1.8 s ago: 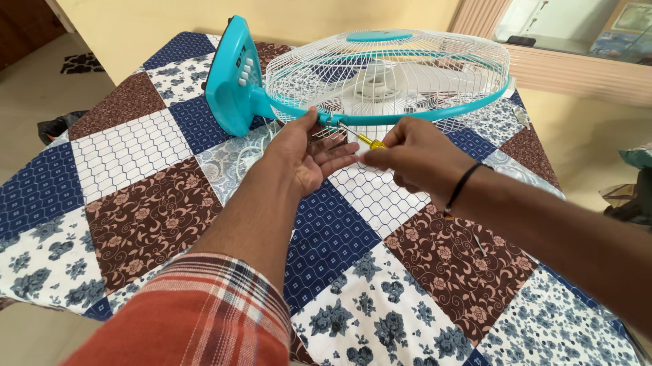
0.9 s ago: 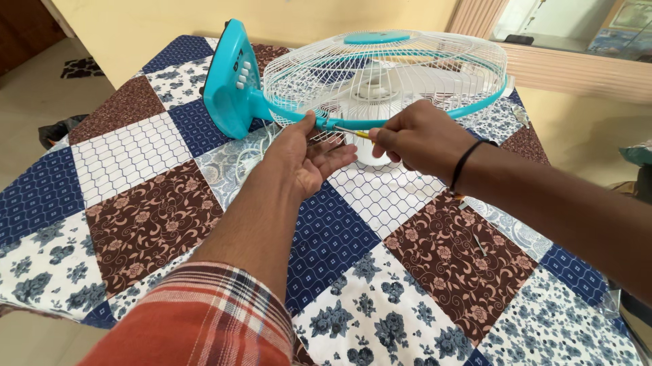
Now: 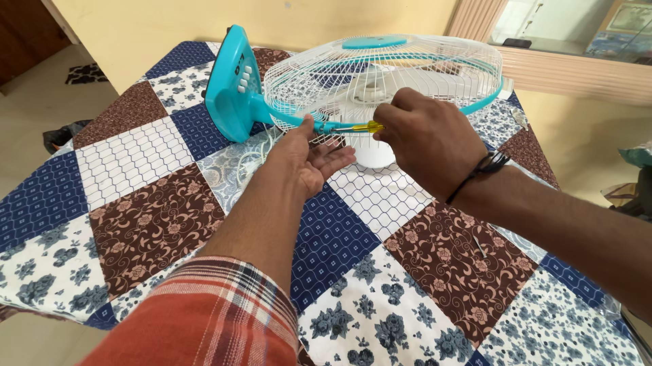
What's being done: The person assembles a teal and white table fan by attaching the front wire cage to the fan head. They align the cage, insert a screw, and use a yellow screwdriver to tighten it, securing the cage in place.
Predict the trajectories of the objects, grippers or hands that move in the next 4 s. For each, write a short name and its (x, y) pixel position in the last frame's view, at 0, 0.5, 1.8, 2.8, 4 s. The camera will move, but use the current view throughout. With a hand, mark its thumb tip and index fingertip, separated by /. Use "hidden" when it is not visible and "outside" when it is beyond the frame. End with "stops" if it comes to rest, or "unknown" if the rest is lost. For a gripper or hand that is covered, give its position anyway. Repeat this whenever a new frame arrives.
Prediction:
yellow screwdriver: (374, 127) (366, 136) (371, 138) (375, 140) (372, 147)
right hand: (375, 136)/(384, 129) (368, 137)/(383, 154) (376, 149)/(384, 146) (373, 149)/(382, 137) (365, 138)/(372, 156)

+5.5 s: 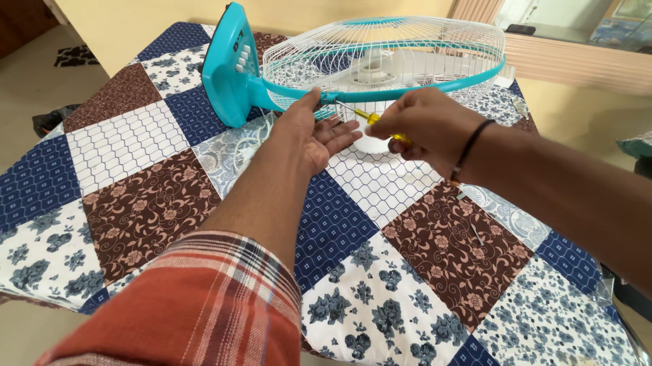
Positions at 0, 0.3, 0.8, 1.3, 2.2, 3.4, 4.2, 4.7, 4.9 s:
yellow screwdriver: (374, 120) (388, 104) (377, 98) (382, 85) (379, 91) (374, 109) (376, 120) (385, 101) (379, 95)
left hand: (312, 89)/(322, 104) (320, 88)/(328, 103) (319, 86)/(325, 103) (327, 71)/(332, 93) (315, 88)/(328, 112) (315, 93)/(326, 111) (316, 92)/(328, 109) (322, 89)/(330, 105) (321, 90)/(331, 108)
right hand: (369, 125)/(379, 127) (389, 114)/(396, 98) (384, 99)/(391, 107) (391, 90)/(405, 90) (380, 92)/(387, 88) (376, 117)/(390, 108) (372, 107)/(381, 121) (388, 109)/(395, 99) (384, 102)/(394, 96)

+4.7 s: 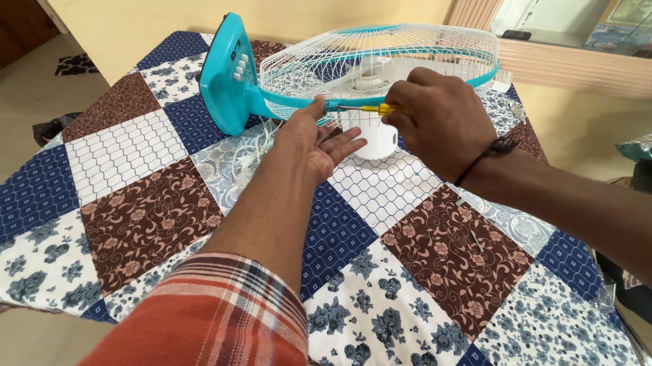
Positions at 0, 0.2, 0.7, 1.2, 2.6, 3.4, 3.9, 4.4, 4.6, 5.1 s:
yellow screwdriver: (382, 109) (376, 103) (367, 112) (383, 98) (385, 106) (381, 102) (388, 91) (373, 94) (369, 98) (375, 119)
right hand: (385, 117)/(392, 107) (381, 110)/(391, 104) (372, 113)/(386, 127) (397, 94)/(396, 95) (390, 113)/(398, 106) (388, 107)/(390, 108) (391, 101)/(402, 89) (378, 93)/(387, 92) (372, 97)/(388, 111) (376, 104)/(382, 118)

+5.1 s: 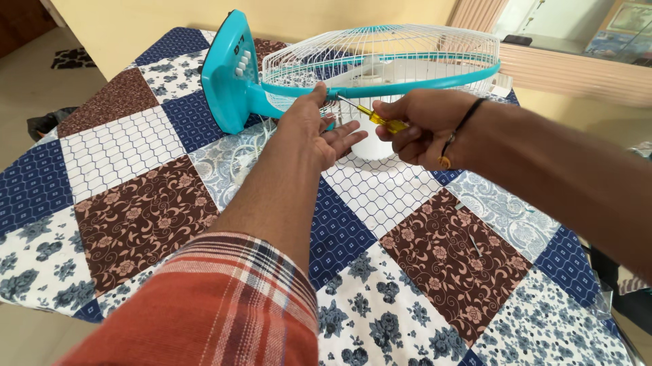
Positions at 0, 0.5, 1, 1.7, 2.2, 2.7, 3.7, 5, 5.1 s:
yellow screwdriver: (377, 119) (391, 95) (375, 95) (387, 113) (403, 116) (417, 64) (421, 37) (429, 20) (429, 23)
left hand: (319, 84)/(325, 104) (325, 80)/(330, 100) (322, 82)/(326, 101) (324, 81)/(330, 99) (333, 77)/(337, 95) (320, 75)/(342, 90) (337, 70)/(345, 76) (297, 36)/(300, 27) (297, 39)/(299, 31)
right hand: (378, 104)/(384, 119) (394, 106)/(400, 93) (382, 99)/(393, 110) (387, 96)/(385, 134) (400, 101)/(397, 135) (407, 79)/(414, 57) (409, 52)/(420, 46) (418, 34)/(436, 13) (418, 36)/(438, 10)

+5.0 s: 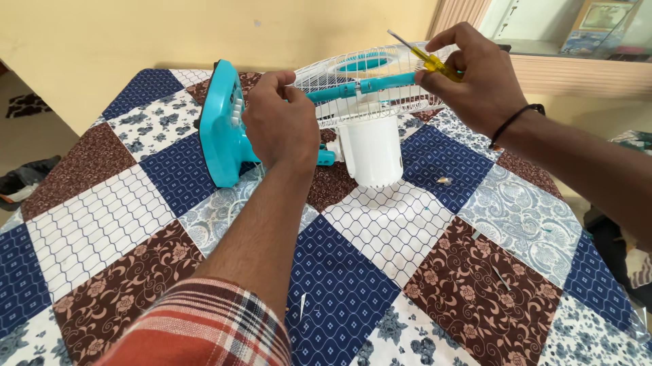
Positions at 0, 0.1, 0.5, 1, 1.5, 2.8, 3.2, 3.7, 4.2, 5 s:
yellow screwdriver: (430, 61) (430, 64) (458, 75) (472, 221) (450, 257) (440, 277) (428, 263) (438, 274) stops
bolt with white knob: hidden hidden hidden (277, 359) (277, 359) (277, 359) (277, 359) (273, 350) (220, 286) (284, 226)
left hand: (289, 91)/(290, 79) (288, 94)/(290, 84) (278, 127)/(275, 115) (343, 230)/(341, 219) (343, 311)/(326, 292) (274, 358)/(273, 324) (268, 344)/(280, 315) (273, 351)/(281, 317) (255, 256)/(248, 248) (318, 216)/(308, 186)
right hand: (419, 76)/(435, 52) (420, 78)/(437, 49) (452, 95)/(466, 63) (482, 241)/(480, 224) (458, 276)/(447, 257) (461, 318)/(445, 304) (455, 290)/(439, 282) (433, 240)/(422, 237) (425, 240)/(414, 235) (339, 206)/(335, 207)

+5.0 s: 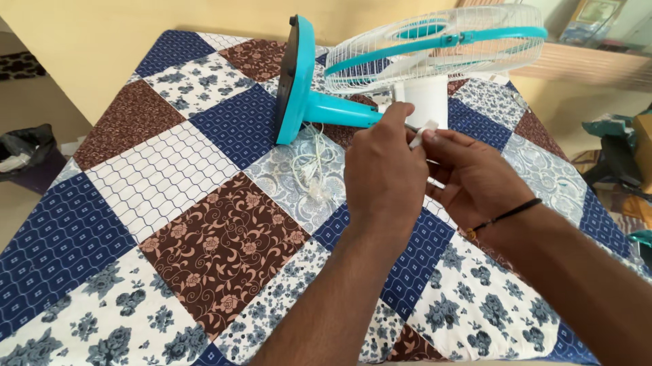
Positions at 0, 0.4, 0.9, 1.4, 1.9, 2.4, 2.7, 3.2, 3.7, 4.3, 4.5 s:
bolt with white knob: (422, 135) (434, 137) (448, 117) (463, 90) (429, 120) (415, 120) (419, 121) (418, 120) (408, 115) (514, 104) (547, 62)
left hand: (423, 139)/(410, 114) (370, 210)/(366, 203) unknown
right hand: (431, 134)/(424, 138) (445, 138)/(438, 145) (455, 120)/(449, 124) (455, 100)/(451, 103) (422, 124)/(422, 115) (431, 132)/(428, 119) (419, 134)/(418, 125) (417, 128)/(414, 126) (401, 125)/(403, 121) (528, 86)/(520, 94) (573, 25)/(546, 55)

